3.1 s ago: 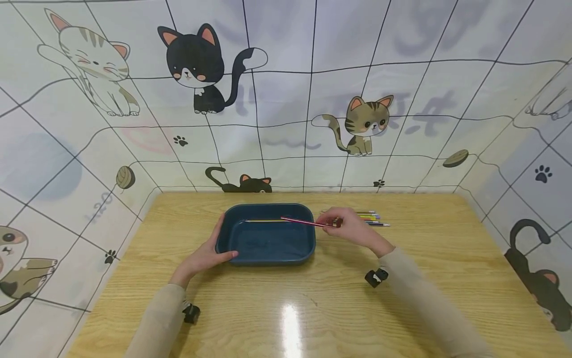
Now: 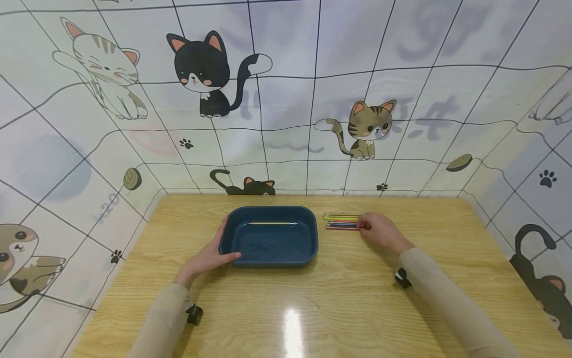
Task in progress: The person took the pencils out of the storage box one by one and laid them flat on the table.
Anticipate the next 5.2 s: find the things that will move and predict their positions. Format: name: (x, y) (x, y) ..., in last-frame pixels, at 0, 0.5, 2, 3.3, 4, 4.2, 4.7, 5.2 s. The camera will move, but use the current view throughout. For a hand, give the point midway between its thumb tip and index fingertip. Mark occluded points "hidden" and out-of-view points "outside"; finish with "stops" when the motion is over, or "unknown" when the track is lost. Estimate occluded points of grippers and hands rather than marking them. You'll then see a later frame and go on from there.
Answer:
yellow and black striped pencil: (273, 224) (273, 224) (273, 224) (270, 230) (272, 231) (272, 231) (274, 229) (286, 225)
right hand: (363, 231) (358, 228) (294, 227) (277, 233) (278, 232) (278, 234) (284, 231) (298, 229)

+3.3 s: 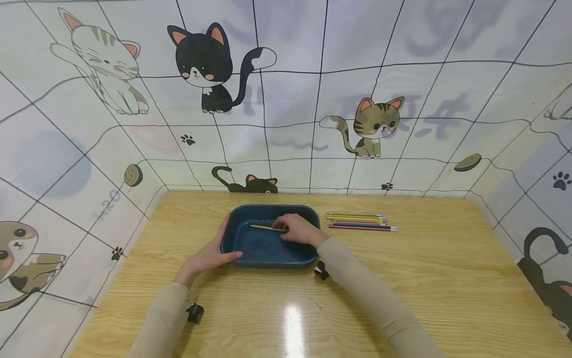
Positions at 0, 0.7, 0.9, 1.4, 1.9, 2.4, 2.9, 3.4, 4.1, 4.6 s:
yellow and black striped pencil: (273, 229) (274, 230) (274, 230) (276, 228) (289, 224) (313, 227) (342, 229) (361, 227) stops
right hand: (279, 232) (280, 231) (281, 233) (287, 231) (301, 228) (325, 229) (355, 231) (376, 231) (371, 231) (371, 229)

